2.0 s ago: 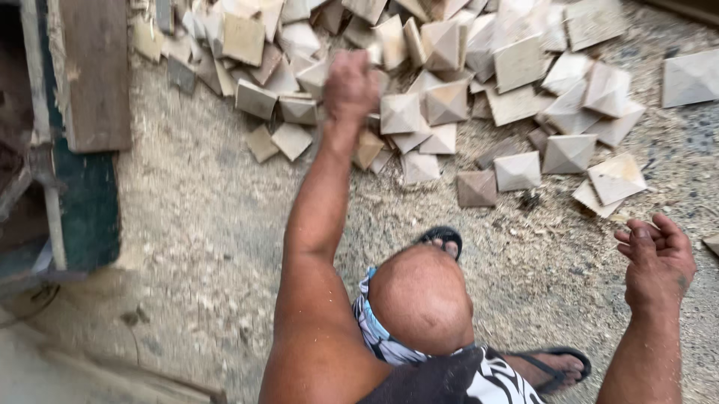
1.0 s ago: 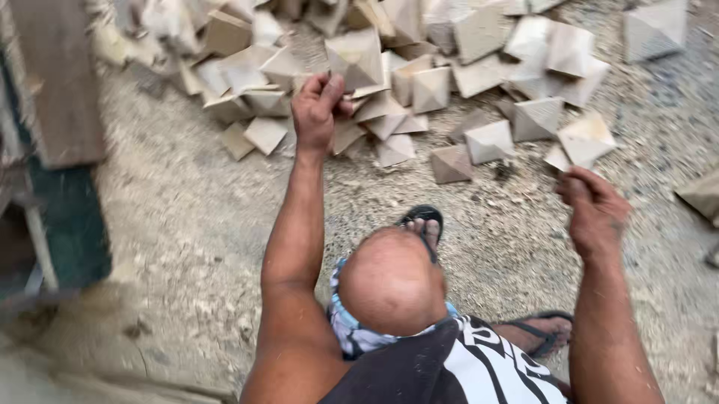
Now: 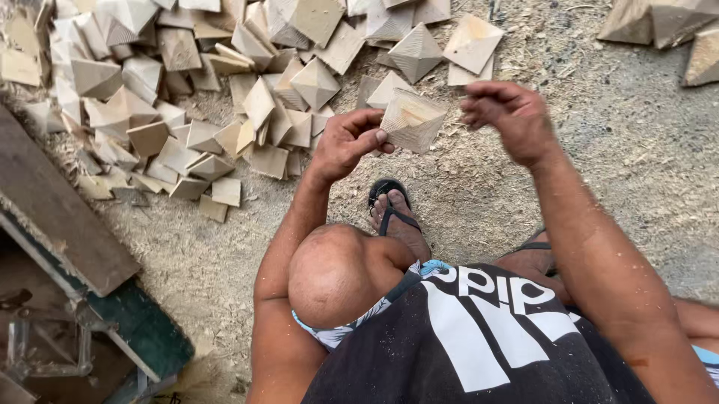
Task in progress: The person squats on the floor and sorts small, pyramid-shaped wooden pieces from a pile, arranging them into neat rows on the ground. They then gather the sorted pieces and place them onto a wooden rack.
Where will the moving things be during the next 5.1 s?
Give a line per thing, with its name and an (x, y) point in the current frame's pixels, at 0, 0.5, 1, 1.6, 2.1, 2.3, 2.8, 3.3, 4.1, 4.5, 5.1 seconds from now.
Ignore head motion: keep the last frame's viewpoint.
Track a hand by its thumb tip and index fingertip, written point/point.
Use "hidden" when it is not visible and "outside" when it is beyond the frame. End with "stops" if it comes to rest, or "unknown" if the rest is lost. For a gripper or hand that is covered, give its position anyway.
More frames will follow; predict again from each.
pale wooden pyramid piece: (412, 120) (557, 129) (590, 91) stops
tan wooden pyramid piece: hidden hidden hidden hidden hidden hidden hidden hidden hidden (220, 68) (323, 127)
wooden pyramid piece: outside outside outside outside outside (680, 1) outside outside outside outside (595, 59)
wooden pyramid piece: hidden hidden outside outside outside outside (715, 31) stops
left hand: (381, 133)/(390, 115) (400, 140)/(404, 122) (384, 143)/(386, 128) (385, 139)/(387, 126) (384, 135)/(385, 121) (381, 134)/(383, 121) (376, 135)/(380, 119) (350, 119)/(351, 104) (182, 54)/(185, 57) (227, 95)/(204, 89) (287, 135)/(297, 124)
right hand: (479, 102)/(471, 94) (574, 106)/(568, 113) (675, 28)/outside outside (645, 31)/outside (651, 39)/outside (590, 72)/(627, 33) (581, 36)/outside (595, 35)/(651, 0) outside (500, 84)/(507, 68)

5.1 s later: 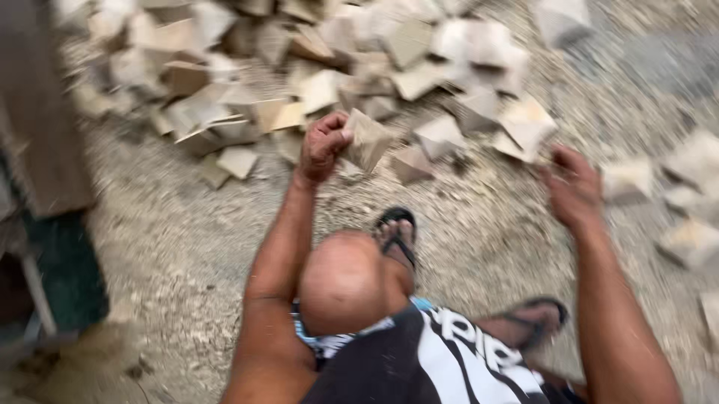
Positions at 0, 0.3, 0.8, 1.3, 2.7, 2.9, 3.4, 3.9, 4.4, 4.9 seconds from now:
tan wooden pyramid piece: (366, 140) (377, 63) stops
wooden pyramid piece: (627, 180) (631, 175) (635, 174) (627, 175) (621, 150) (649, 190) stops
ridged wooden pyramid piece: hidden hidden hidden hidden hidden hidden (313, 43) (431, 95) (464, 140) (457, 148)
left hand: (344, 135)/(354, 128) (281, 99)/(290, 87) (335, 29)/(311, 20) unknown
right hand: (542, 169)/(549, 157) (593, 191)/(644, 179) (593, 193)/(647, 180) (596, 206)/(636, 194) (616, 149)/(650, 142) (675, 189)/outside (612, 160)/(651, 146) (501, 152)/(500, 139) (488, 151)/(494, 122) (480, 162)/(467, 179)

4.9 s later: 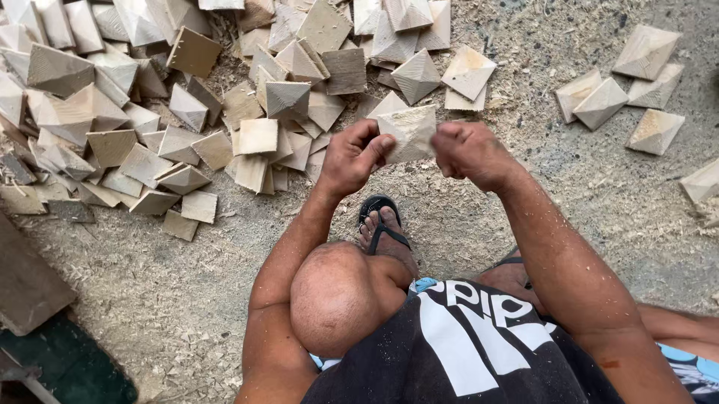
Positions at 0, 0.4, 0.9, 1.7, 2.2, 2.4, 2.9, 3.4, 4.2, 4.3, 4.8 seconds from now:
pale wooden pyramid piece: (577, 94) (577, 94) (577, 94) (577, 94) (577, 94) (577, 94) (577, 94) (577, 94) (577, 94) (577, 94) (559, 72)
wooden pyramid piece: (600, 103) (600, 103) (610, 104) (581, 78) (581, 78) (581, 78) (581, 78) (581, 78) (581, 78) (582, 77) (617, 73)
ridged wooden pyramid piece: (407, 132) (562, 83) (579, 17) stops
whitish wooden pyramid piece: hidden hidden hidden hidden outside outside (717, 65) outside outside stops
darker wooden pyramid piece: hidden hidden hidden outside (702, 37) (683, 25) (703, 3) stops
left hand: (391, 139)/(387, 147) (367, 122)/(370, 120) (379, 133)/(382, 127) (356, 132)/(357, 126) (372, 132)/(371, 126) (378, 128)/(376, 122) (370, 131)/(368, 124) (373, 127)/(371, 121) (353, 123)/(353, 116) (348, 125)/(349, 119) (333, 126)/(335, 120)
right hand: (435, 133)/(428, 153) (559, 97)/(546, 108) (551, 112)/(623, 100) (612, 71)/(694, 48) (713, 51)/outside outside (704, 66)/outside outside (663, 61)/(688, 63) (595, 75)/(625, 60) (540, 99)/(577, 61)

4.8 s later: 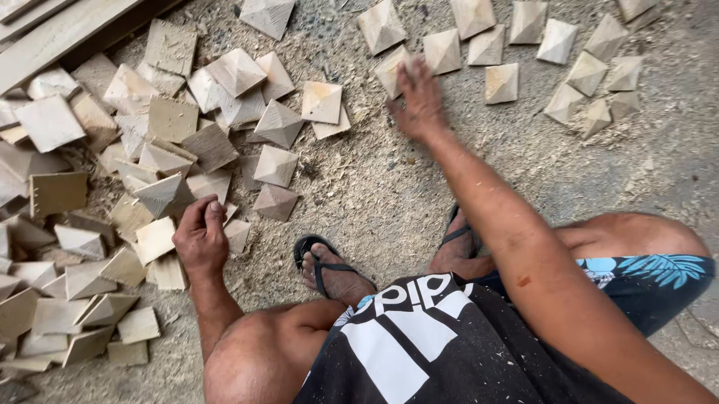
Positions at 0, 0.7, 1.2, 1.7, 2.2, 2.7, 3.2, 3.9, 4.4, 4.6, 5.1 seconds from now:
pale wooden pyramid piece: (393, 71) (388, 63) (412, 52) (412, 52) (412, 52) (412, 52) (412, 52) hidden hidden hidden hidden
wooden pyramid piece: (442, 52) (422, 11) outside stops
ridged wooden pyramid piece: (382, 26) (382, 26) (382, 26) (382, 26) (382, 26) (384, 21) (400, 37) (421, 58) stops
wooden pyramid piece: (472, 13) (472, 13) outside outside outside stops
whitish wooden pyramid piece: (557, 40) (557, 40) (557, 40) (557, 40) (557, 40) (557, 40) (592, 8) (392, 103) (320, 131) (310, 182) hidden
left hand: (214, 203)/(215, 196) (211, 227)/(209, 219) (191, 206)/(183, 202) (236, 133)/(222, 123) (371, 38)/(348, 26) (394, 33)/outside (427, 50)/(413, 3) (398, 150)/(350, 93) (356, 175)/(264, 128) (308, 216)/(260, 183) (224, 256)/(210, 251)
right hand: (396, 96)/(407, 54) (366, 58)/(410, 1) (417, 13)/outside outside (472, 83)/(520, 61) (482, 91)/(524, 60) (586, 18)/(591, 17) (439, 41)/(365, 100) (371, 99)/(344, 105) (348, 159)/(327, 148) (361, 133)/(359, 97)

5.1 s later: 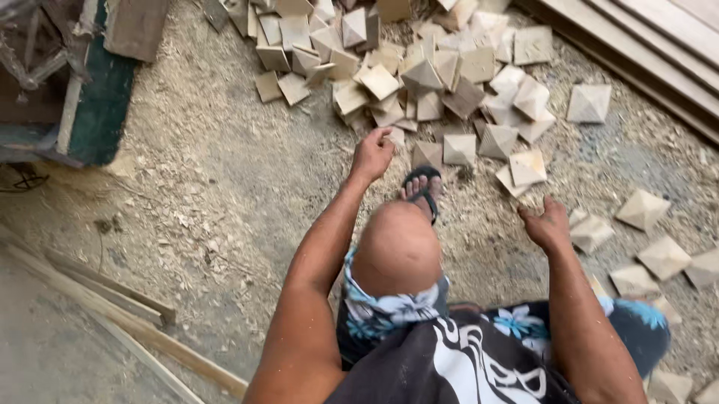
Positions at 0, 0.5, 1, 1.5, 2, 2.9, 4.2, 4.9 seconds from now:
light wooden pyramid piece: hidden hidden outside outside outside (607, 179) hidden hidden
bunch of wooden pyramid pieces: hidden hidden hidden hidden hidden hidden (670, 267) (692, 315)
left hand: (392, 137)/(389, 124) (380, 17)/(371, 6) outside (332, 7)/(331, 3) outside (621, 181)/(646, 161) (657, 274)/(693, 244) (693, 328)/(715, 301)
right hand: (513, 208)/(539, 198) (497, 186)/(528, 160) (506, 171)/(538, 169) (498, 177)/(525, 160) (495, 181)/(525, 153) unknown

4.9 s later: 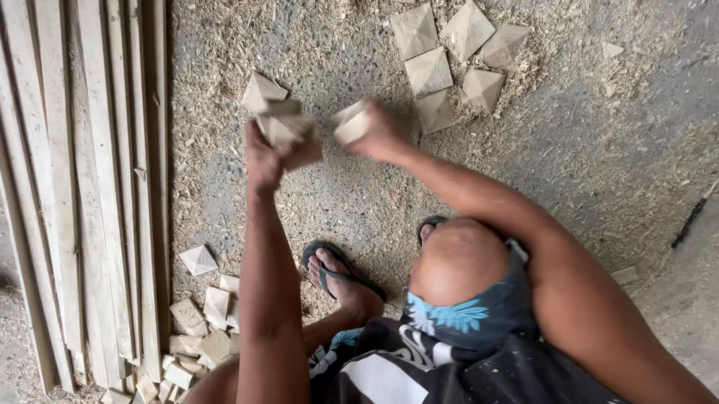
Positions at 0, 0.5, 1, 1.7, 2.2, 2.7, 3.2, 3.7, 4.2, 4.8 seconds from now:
bunch of wooden pyramid pieces: (289, 132) (285, 119) (352, 102) (431, 168) (465, 186) (426, 149) (596, 65) (624, 72) (647, 78) (670, 92)
left hand: (296, 137)/(267, 113) (298, 130)/(253, 103) (343, 136)/(303, 70) (426, 181)/(432, 135) (463, 196)/(453, 133) (402, 118)/(387, 121) (579, 40)/(559, 20) (493, 39)/(483, 9) (436, 30)/outside outside
right hand: (350, 142)/(356, 106) (397, 120)/(437, 66) (379, 142)/(374, 79) (479, 161)/(449, 121) (496, 182)/(461, 154) (462, 183)/(435, 118) (625, 99)/(631, 19) outside outside (706, 154)/(709, 102)

